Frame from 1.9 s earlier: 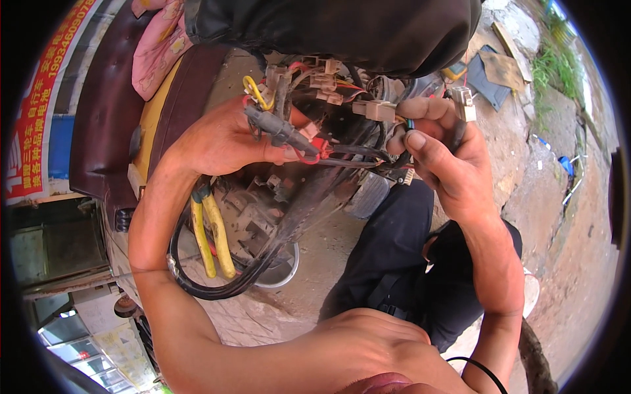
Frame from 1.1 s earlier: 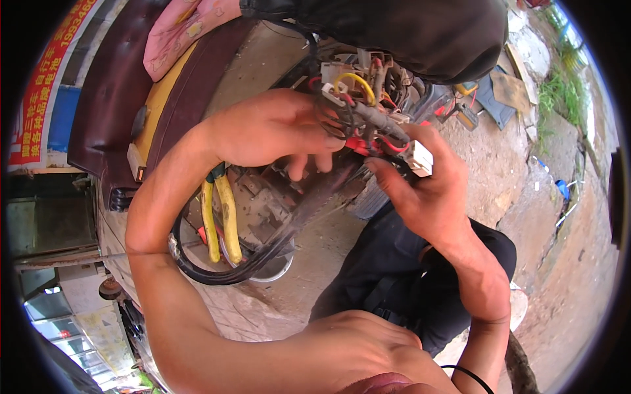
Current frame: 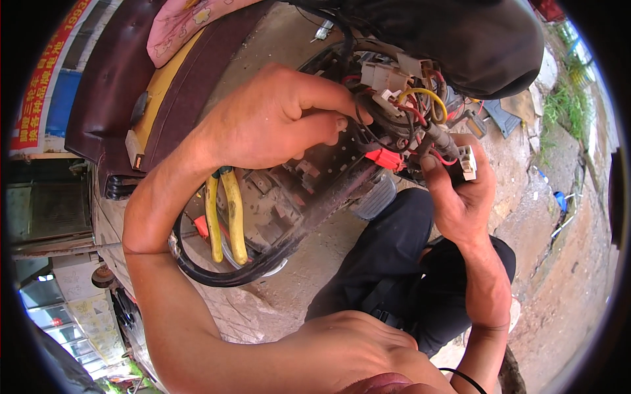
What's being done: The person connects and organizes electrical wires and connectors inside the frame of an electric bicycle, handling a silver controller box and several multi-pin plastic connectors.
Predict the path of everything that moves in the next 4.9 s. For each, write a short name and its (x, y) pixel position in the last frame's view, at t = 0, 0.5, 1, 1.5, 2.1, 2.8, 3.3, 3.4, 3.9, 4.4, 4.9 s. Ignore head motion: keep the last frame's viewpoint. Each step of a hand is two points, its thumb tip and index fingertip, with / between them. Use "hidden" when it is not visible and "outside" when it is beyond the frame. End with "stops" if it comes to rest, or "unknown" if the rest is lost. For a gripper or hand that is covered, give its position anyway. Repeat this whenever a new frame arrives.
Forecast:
wiring harness with plastic connectors and yellow wire: (404, 108) (407, 98) (409, 142) (418, 80) (407, 112) (414, 105) (413, 127) (410, 130) (406, 128) (411, 114) (391, 83)
white multi-pin connector on black cable: (467, 164) (472, 162) (476, 159) (468, 166) (459, 168) (451, 171) (438, 181) (435, 182) (418, 182) (447, 175) (438, 200)
red plastic plug connector: (381, 157) (386, 155) (378, 168) (380, 160) (382, 178) (374, 176) (374, 176) (367, 175) (361, 176) (349, 155) (353, 134)
red plastic socket connector: (393, 163) (397, 165) (394, 167) (391, 170) (390, 181) (386, 182) (383, 183) (382, 183) (374, 184) (405, 178) (394, 163)
left hand: (331, 120)/(337, 129) (337, 107)/(351, 118) (316, 85)/(339, 64) (371, 104)/(356, 65) (365, 159)/(351, 154) (361, 177)/(371, 161) (364, 190)/(381, 169) (361, 193)/(380, 173) (359, 193)/(381, 171) (347, 169)/(361, 152) (369, 159)/(382, 125)
right hand: (426, 160)/(435, 152) (426, 163)/(437, 156) (431, 162)/(442, 159) (424, 173)/(433, 164) (417, 175)/(427, 168) (412, 176)/(415, 162) (391, 197)/(405, 160) (385, 201)/(401, 161) (377, 204)/(398, 168) (408, 195)/(423, 164) (416, 193)/(420, 174)

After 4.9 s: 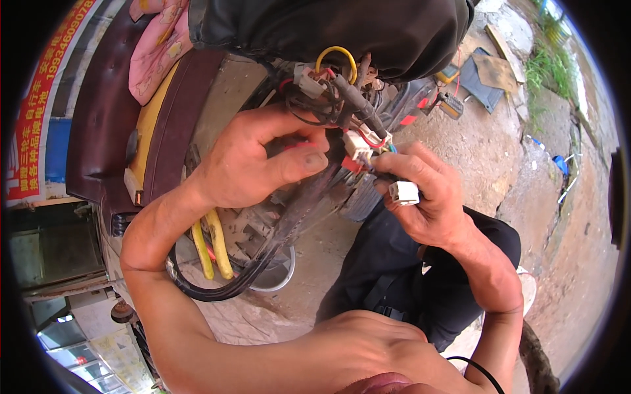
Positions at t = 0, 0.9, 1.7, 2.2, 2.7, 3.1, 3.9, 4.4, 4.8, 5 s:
wiring harness with plastic connectors and yellow wire: (330, 89) (354, 103) (345, 102) (348, 104) (350, 101) (354, 105) (349, 125) (356, 140) (362, 140) (363, 140)
white multi-pin connector on black cable: (404, 193) (414, 182) (440, 150) (441, 153) (441, 153) (437, 159) (434, 163) stops
red plastic plug connector: (301, 147) hidden hidden hidden hidden hidden (276, 166) (240, 138) (230, 122) (227, 129)
red plastic socket connector: (352, 164) (338, 182) hidden hidden hidden hidden hidden hidden hidden hidden
left hand: (319, 167)/(329, 131) (319, 166)/(342, 145) (289, 154)/(324, 134) (288, 158)/(325, 140) (285, 160)/(319, 139) (298, 159)/(321, 146) (294, 199)/(323, 161) (235, 155)/(264, 129) (215, 141)/(240, 113) (215, 147)/(239, 126)
right hand: (381, 189)/(379, 171) (383, 204)/(380, 189) (404, 161)/(404, 138) (405, 162)/(406, 137) (405, 164)/(407, 140) (399, 175)/(401, 140) (398, 176)/(398, 143) (402, 176)/(398, 146) stops

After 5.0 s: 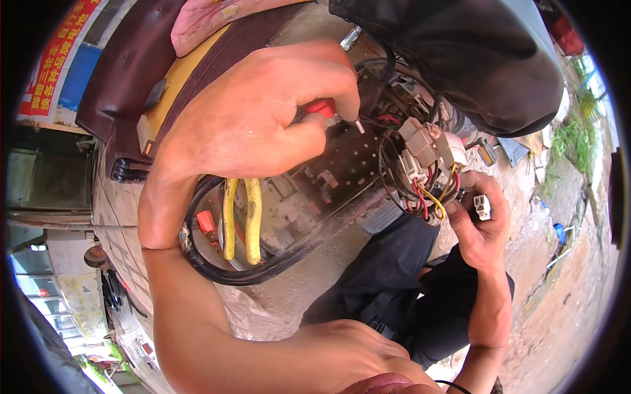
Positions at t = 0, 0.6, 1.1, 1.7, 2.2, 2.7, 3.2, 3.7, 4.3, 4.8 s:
wiring harness with plastic connectors and yellow wire: (424, 163) (416, 178) (459, 136) (459, 131) (462, 130) (461, 131) (455, 128) (433, 160) (437, 160) (431, 157)
white multi-pin connector on black cable: (482, 207) (479, 210) (450, 225) (444, 218) (459, 206) (455, 201) (454, 206) (451, 212) (458, 208) (455, 204)
red plastic plug connector: (320, 107) (341, 141) (355, 166) (358, 163) (361, 161) (376, 167) (383, 171) (396, 207) (395, 198) (394, 196)
red plastic socket connector: hidden hidden hidden hidden (404, 208) (402, 205) (410, 219) (408, 221) (419, 214) (417, 207)
left hand: (300, 121)/(335, 109) (316, 174)/(358, 179) (347, 172)/(427, 143) (351, 175)/(425, 135) (351, 175)/(419, 134) (361, 174)/(428, 138) (367, 185)/(412, 149) (370, 222)/(403, 201) (381, 208)/(397, 188) (381, 209)/(399, 181)
right hand: (450, 205)/(457, 181) (447, 209)/(456, 181) (426, 214)/(437, 184) (429, 202)/(439, 179) (425, 216)/(433, 195) (417, 220)/(429, 193) (424, 223)/(431, 188) (423, 225)/(428, 186) (431, 221)/(435, 188) (432, 211)/(435, 188)

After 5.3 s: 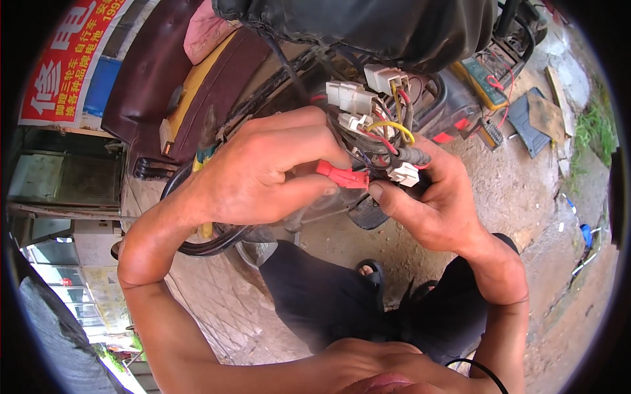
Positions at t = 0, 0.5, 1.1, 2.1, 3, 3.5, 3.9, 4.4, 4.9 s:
wiring harness with plastic connectors and yellow wire: (375, 121) (369, 128) (366, 140) (335, 69) (328, 62) (359, 126) (377, 121) (377, 132) (374, 127)
white multi-pin connector on black cable: (404, 174) (399, 181) hidden (406, 188) (411, 192) (414, 172) (412, 170) hidden hidden
red plastic plug connector: (335, 173) (335, 172) hidden (342, 154) (343, 148) (349, 162) (355, 174) (352, 173) (348, 172)
red plastic socket connector: (357, 180) (353, 178) hidden (352, 165) (353, 158) hidden hidden hidden hidden
left hand: (325, 179)/(339, 167) (332, 180)/(346, 167) (319, 187)/(346, 176) (288, 108)/(287, 69) (281, 102)/(283, 61) (312, 152)/(313, 122) (323, 176)/(337, 157) (314, 185)/(332, 171) (323, 178)/(329, 163)
right hand: (382, 187)/(377, 165) (373, 185)/(373, 162) (370, 192)/(363, 168) (390, 195)/(376, 163) (402, 190)/(381, 159) (382, 180)/(386, 156) (367, 187)/(373, 169) (359, 192)/(375, 165) (369, 186)/(376, 167)

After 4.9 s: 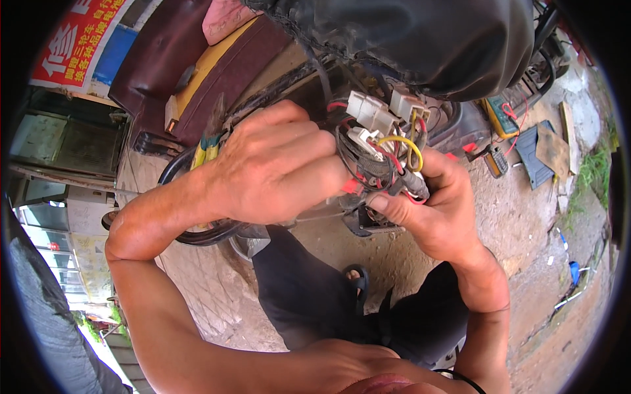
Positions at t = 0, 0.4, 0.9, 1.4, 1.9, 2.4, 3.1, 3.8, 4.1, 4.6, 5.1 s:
wiring harness with plastic connectors and yellow wire: (383, 145) (382, 146) (382, 143) (378, 150) (358, 164) (323, 170) (265, 182) (271, 188) stops
white multi-pin connector on black cable: hidden hidden hidden (407, 181) (387, 196) (373, 204) (425, 154) (483, 159) (513, 164) (565, 175) (449, 135)
red plastic plug connector: (350, 185) (354, 188) (341, 177) (327, 165) (281, 112) hidden hidden (312, 156) (312, 156) (312, 156) hidden
red plastic socket connector: hidden hidden hidden hidden hidden hidden (336, 186) (384, 151) (398, 142) hidden hidden
silver controller box: (380, 222) hidden hidden hidden hidden hidden hidden (491, 187) (496, 187) (474, 180) (424, 188)
left hand: (324, 187)/(333, 174) (331, 190)/(343, 175) (329, 193)/(335, 182) (323, 168)/(318, 146) (292, 150)/(285, 104) (333, 248)/(333, 185) (324, 145)/(333, 118) (316, 105)/(327, 92) (317, 102)/(331, 86) (329, 121)/(345, 104) (334, 134)/(352, 118)
right hand: (368, 201)/(378, 184) (361, 202)/(372, 186) (359, 195)/(376, 185) (368, 202)/(376, 181) (371, 206)/(374, 186) (370, 206)/(364, 182) (393, 167)/(401, 151) (595, 174)/(571, 168) (612, 206)/(598, 198) (552, 171)/(526, 159) (425, 138)/(424, 136)

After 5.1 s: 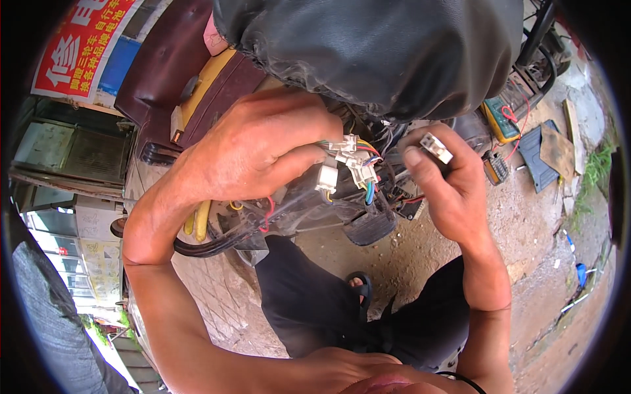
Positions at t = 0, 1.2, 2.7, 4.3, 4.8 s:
white multi-pin connector on black cable: (436, 149) (406, 181) (392, 175) (400, 174) (413, 162)
silver controller box: (409, 205) hidden hidden (390, 215) (398, 215)
left hand: (315, 155)/(331, 139) (322, 183)/(345, 148) (321, 186)/(325, 162) (325, 179)/(327, 161) (321, 178)/(322, 161)
right hand: (410, 154)/(409, 150) (400, 186)/(400, 175) (380, 198)/(378, 180) (390, 188)/(384, 175) (434, 178)/(390, 149)

